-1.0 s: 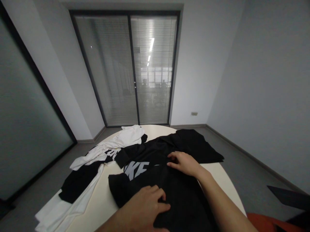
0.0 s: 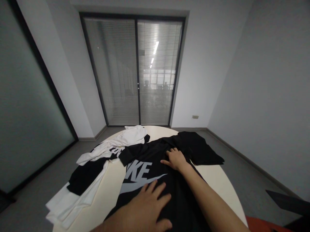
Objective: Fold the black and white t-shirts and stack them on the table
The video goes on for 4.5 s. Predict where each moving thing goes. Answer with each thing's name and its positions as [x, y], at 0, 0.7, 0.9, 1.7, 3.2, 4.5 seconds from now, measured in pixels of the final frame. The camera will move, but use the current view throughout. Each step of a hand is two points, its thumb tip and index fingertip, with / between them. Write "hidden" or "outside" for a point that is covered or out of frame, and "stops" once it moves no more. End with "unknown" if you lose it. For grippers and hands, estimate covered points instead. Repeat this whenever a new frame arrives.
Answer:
black Nike t-shirt: [157, 179] [162, 187] [159, 190] [157, 186] stops
left hand: [168, 222]/[172, 196] [155, 198]/[150, 183] [148, 175]/[143, 167] [141, 157]/[132, 158] [144, 159]/[140, 165] [129, 169]/[129, 167]
right hand: [161, 160]/[167, 156] [167, 168]/[168, 160] [162, 177]/[168, 166] [172, 151]/[177, 147] [178, 154]/[179, 154] [177, 150]/[178, 148]

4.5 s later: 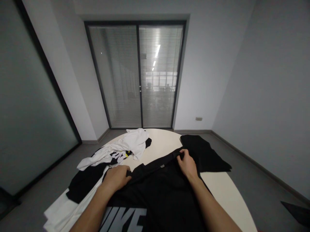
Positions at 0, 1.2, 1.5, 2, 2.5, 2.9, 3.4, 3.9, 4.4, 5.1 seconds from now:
black Nike t-shirt: [157, 195] [157, 190] [156, 190] [160, 189] [161, 189] [162, 189] [162, 189] [161, 189] stops
left hand: [129, 176]/[129, 173] [136, 154]/[132, 143] [139, 156]/[140, 154] [146, 162]/[147, 153] [148, 165]/[149, 160] [149, 168]/[150, 160] [149, 169]/[150, 160] [148, 171]/[149, 161] [147, 171]/[151, 164] [150, 176]/[152, 164]
right hand: [180, 156]/[180, 153] [175, 159]/[176, 147] [174, 157]/[173, 151] [186, 157]/[188, 150] [195, 147]/[199, 145] [196, 150]/[214, 147] [203, 154]/[202, 147] [201, 156]/[204, 150] [196, 154]/[190, 146] [173, 163]/[173, 153]

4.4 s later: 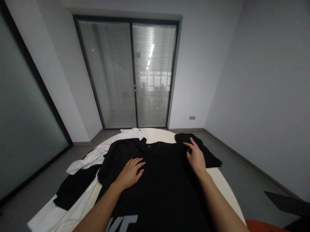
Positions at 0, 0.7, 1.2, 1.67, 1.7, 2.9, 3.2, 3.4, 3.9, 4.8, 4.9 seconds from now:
black Nike t-shirt: [154, 188] [154, 187] [154, 188] [154, 189] [154, 189] [150, 187] [150, 187] [150, 187] [143, 186] [140, 187] [140, 187]
left hand: [142, 170]/[146, 163] [145, 175]/[147, 163] [145, 175]/[147, 162] [144, 174]/[147, 163] [144, 174]/[147, 163] [162, 179]/[164, 164] [162, 178]/[163, 164] [162, 178]/[164, 164] [151, 164]/[154, 159] [154, 169]/[156, 163] [153, 170]/[156, 163]
right hand: [190, 152]/[184, 144] [168, 161]/[168, 151] [164, 166]/[164, 157] [169, 162]/[168, 155] [168, 163]/[168, 155] [179, 156]/[182, 155] [179, 160]/[180, 153] [175, 159]/[175, 149] [159, 161]/[158, 149] [164, 179]/[160, 180] [164, 167]/[159, 165]

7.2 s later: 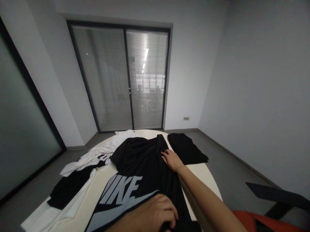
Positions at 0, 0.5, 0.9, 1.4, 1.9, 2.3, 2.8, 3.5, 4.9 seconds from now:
left hand: outside/[174, 231] outside outside/[174, 231] outside unknown
right hand: [163, 156]/[161, 152] [165, 159]/[165, 156] [166, 162]/[164, 158] [166, 162]/[164, 158] [167, 161]/[165, 157] [164, 160]/[160, 156] [161, 166]/[160, 157] [164, 160]/[165, 157] [159, 155]/[159, 149]

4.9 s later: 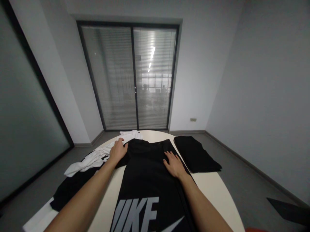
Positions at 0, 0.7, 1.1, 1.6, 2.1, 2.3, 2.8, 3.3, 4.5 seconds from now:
left hand: [126, 143]/[124, 142] [129, 144]/[129, 146] [122, 146]/[118, 142] unknown
right hand: [165, 160]/[165, 153] [165, 160]/[165, 154] [164, 161]/[164, 154] [164, 161]/[164, 154] [163, 160]/[165, 153] [163, 159]/[165, 152] [143, 155]/[142, 147] [135, 142]/[133, 144] [144, 149]/[145, 139]

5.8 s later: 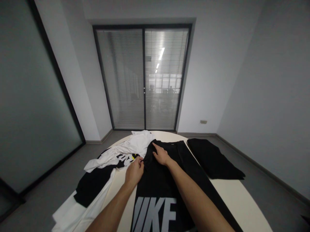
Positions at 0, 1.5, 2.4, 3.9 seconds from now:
black Nike t-shirt: [170, 185] [179, 187] [181, 188] [183, 191]
left hand: [141, 162]/[143, 161] [163, 181]/[165, 178] [165, 190]/[170, 194] outside
right hand: [154, 153]/[153, 143] [160, 156]/[159, 148] [167, 158]/[165, 152] [175, 157]/[172, 156]

